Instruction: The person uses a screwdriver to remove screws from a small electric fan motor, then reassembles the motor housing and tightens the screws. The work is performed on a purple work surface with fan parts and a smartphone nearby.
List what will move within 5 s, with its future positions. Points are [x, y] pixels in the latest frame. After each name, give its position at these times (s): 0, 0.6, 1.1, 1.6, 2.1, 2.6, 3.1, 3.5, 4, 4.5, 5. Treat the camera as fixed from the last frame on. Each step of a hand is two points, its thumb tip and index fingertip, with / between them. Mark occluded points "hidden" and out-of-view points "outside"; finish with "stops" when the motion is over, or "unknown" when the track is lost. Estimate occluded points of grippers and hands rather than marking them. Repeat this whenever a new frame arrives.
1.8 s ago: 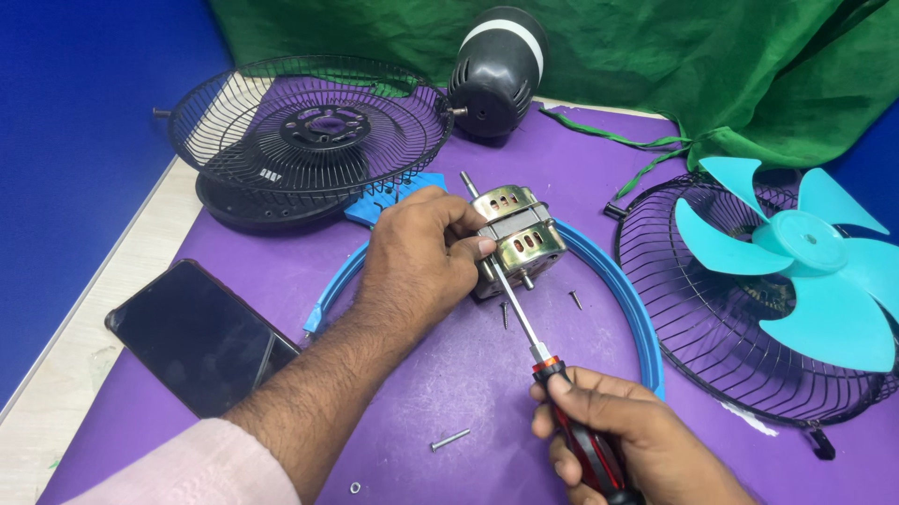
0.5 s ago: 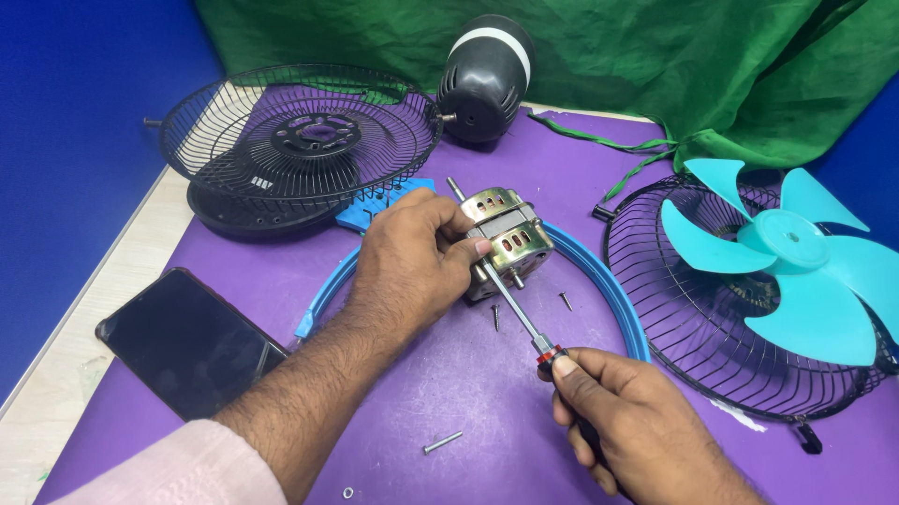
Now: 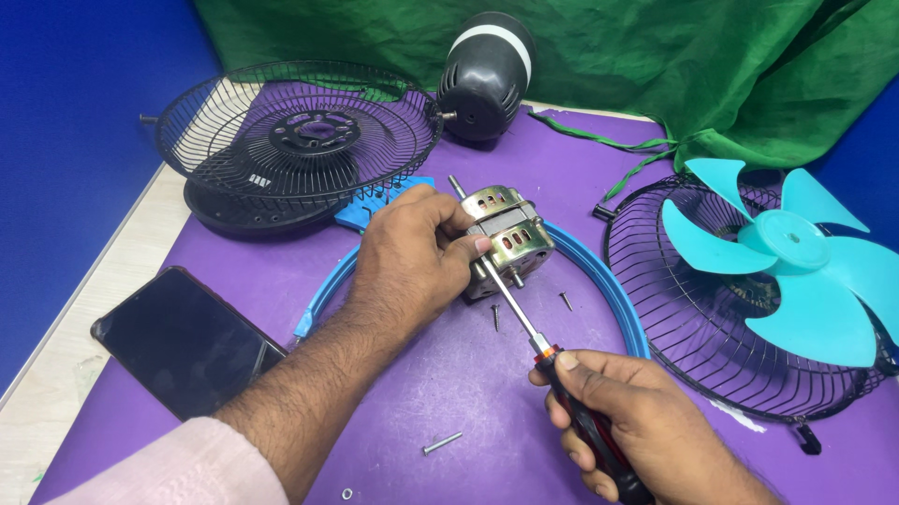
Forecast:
red and black screwdriver: [553, 368] [559, 371] [563, 371] [550, 382] [601, 380] [634, 386] [631, 401] [665, 428] [672, 421] [683, 427] [700, 421]
left hand: [484, 247]/[461, 247] [490, 243]/[468, 241] [498, 240]/[476, 237] [490, 248]/[468, 246] [485, 252]/[462, 244] [488, 256]/[465, 233] [484, 258]/[464, 235] [482, 261]/[461, 236] [479, 269]/[457, 243] [486, 277]/[462, 241] [492, 245]/[465, 207]
right hand: [567, 366]/[548, 397] [578, 359]/[541, 388] [582, 350]/[541, 388] [564, 368]/[526, 397] [614, 386]/[595, 400] [638, 395]/[630, 407] [639, 419]/[630, 407] [674, 432]/[643, 430] [687, 429]/[643, 430] [698, 435]/[653, 439] [717, 433]/[658, 431]

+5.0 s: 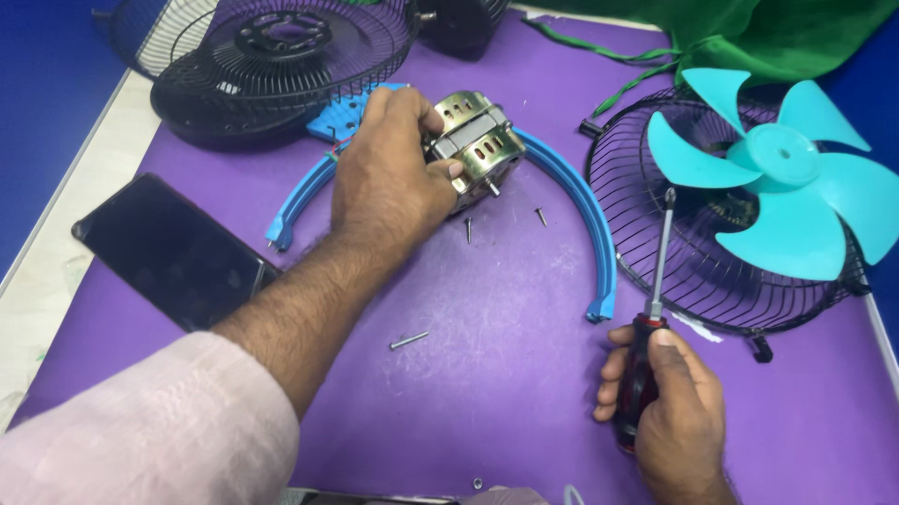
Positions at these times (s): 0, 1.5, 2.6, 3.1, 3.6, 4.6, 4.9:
red and black screwdriver: [650, 325] [653, 339] [648, 332] [641, 334] [626, 330] [522, 327] [525, 321]
small metal fan motor: [471, 144] [456, 158] [446, 180] [446, 221] [438, 206] [444, 212] [445, 213]
left hand: [460, 170]/[431, 129] [470, 179]/[439, 166] [472, 217]/[398, 143] [468, 248]/[416, 186] [436, 256]/[374, 170] [405, 226]/[397, 207] [406, 227]/[396, 211]
right hand: [665, 333]/[614, 340] [674, 341]/[621, 349] [666, 334]/[615, 345] [659, 337]/[609, 347] [636, 335]/[602, 343] [523, 361]/[526, 329] [528, 362]/[542, 326]

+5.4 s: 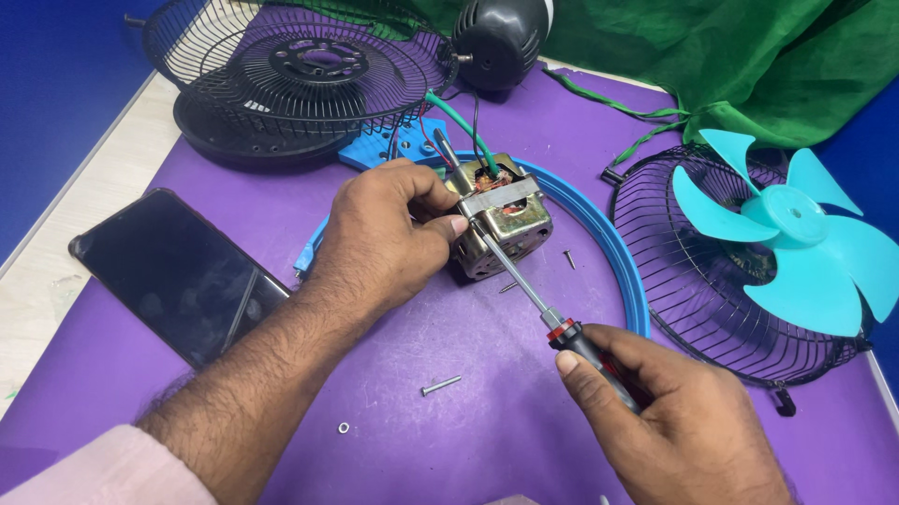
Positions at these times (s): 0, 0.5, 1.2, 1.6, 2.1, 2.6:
left hand: [460, 228]/[441, 222] [483, 227]/[441, 217] [471, 218]/[443, 207] [471, 219]/[446, 209] [471, 217]/[449, 208] [475, 213]/[456, 197]
right hand: [565, 373]/[572, 349] [592, 410]/[594, 346] [571, 385]/[587, 349] [571, 385]/[578, 352] [590, 355]/[560, 353] [592, 362]/[565, 366]

